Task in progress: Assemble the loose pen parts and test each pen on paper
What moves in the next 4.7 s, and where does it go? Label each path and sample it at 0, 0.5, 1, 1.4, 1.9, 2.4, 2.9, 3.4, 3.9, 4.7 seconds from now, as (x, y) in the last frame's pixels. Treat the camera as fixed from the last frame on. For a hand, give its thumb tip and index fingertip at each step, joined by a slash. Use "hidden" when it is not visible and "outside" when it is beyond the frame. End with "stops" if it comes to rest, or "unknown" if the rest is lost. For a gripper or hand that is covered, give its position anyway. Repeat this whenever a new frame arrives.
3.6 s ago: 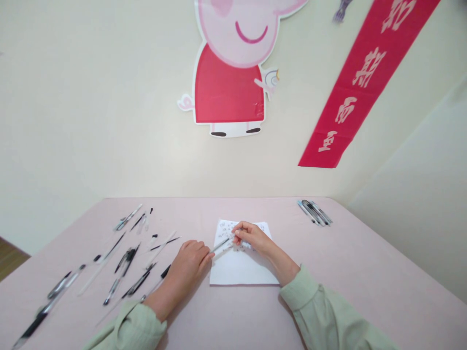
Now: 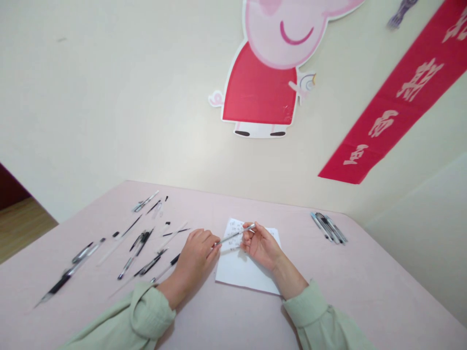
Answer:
clear gel pen with black ink: (235, 235) (244, 237) stops
left hand: (219, 245)/(220, 246) (224, 254)/(222, 250) (224, 269)/(223, 260) stops
right hand: (255, 223)/(246, 226) (239, 232)/(238, 237) (232, 241)/(234, 243) (230, 243)/(231, 245) stops

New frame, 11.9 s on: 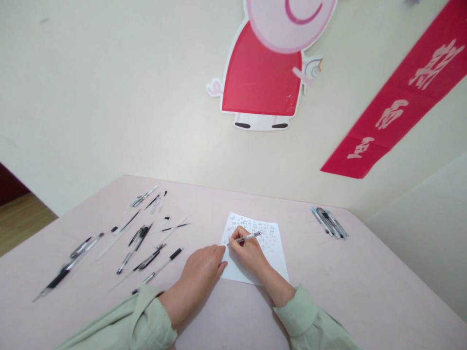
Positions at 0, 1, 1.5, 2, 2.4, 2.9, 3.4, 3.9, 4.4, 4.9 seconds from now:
clear gel pen with black ink: (245, 238) (245, 237) (246, 238) (247, 237) (248, 236) (247, 236) (246, 236) (247, 236) (252, 235) (261, 244)
left hand: (223, 263)/(223, 259) (222, 263)/(223, 260) (222, 263)/(223, 259) (222, 262)/(223, 259) (222, 262)/(224, 258) (223, 261)/(225, 252) stops
right hand: (233, 241)/(235, 245) (234, 243)/(235, 245) (234, 243)/(235, 246) (235, 241)/(236, 244) (235, 238)/(236, 242) (233, 237)/(235, 241) (234, 236)/(235, 239) (234, 236)/(235, 239) (238, 235)/(241, 240) (246, 244)/(246, 247)

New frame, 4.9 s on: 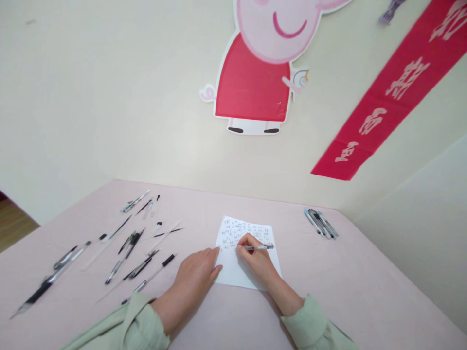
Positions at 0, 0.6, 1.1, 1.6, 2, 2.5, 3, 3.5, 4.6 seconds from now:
clear gel pen with black ink: (255, 247) (250, 248) (251, 247) (251, 248) (250, 248) (251, 246) (257, 244) (252, 247) (237, 248)
left hand: (218, 265)/(220, 254) (218, 266)/(219, 254) (218, 266)/(219, 255) (218, 266)/(219, 255) (218, 265)/(219, 255) (219, 265)/(219, 254) (218, 265)/(219, 253) (223, 265)/(224, 256) (223, 264)/(222, 265)
right hand: (241, 248)/(241, 250) (236, 250)/(238, 253) (237, 250)/(239, 253) (238, 249)/(238, 252) (238, 249)/(239, 252) (238, 250)/(240, 252) (241, 243)/(243, 249) (234, 245)/(238, 254) (246, 234)/(234, 245)

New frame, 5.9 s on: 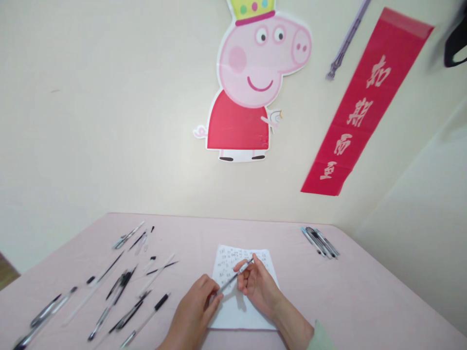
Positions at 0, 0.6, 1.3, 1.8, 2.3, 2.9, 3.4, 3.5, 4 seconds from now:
clear gel pen with black ink: (235, 276) (234, 277) (230, 271) (227, 268) (263, 259) (326, 240) (325, 244) stops
left hand: (221, 293)/(219, 301) (221, 292)/(219, 299) (216, 283)/(216, 287) (214, 274)/(214, 277) (218, 275)/(213, 266) (218, 278)/(216, 271) (217, 280)/(219, 276) (215, 281)/(219, 276) (208, 286)/(213, 286)
right hand: (252, 252)/(236, 270) (251, 254)/(236, 269) (254, 252)/(240, 260) (240, 268)/(238, 267) (272, 269)/(276, 274) (334, 249)/(330, 247) (293, 244)/(287, 240) (265, 253)/(258, 249) (219, 288)/(210, 289)

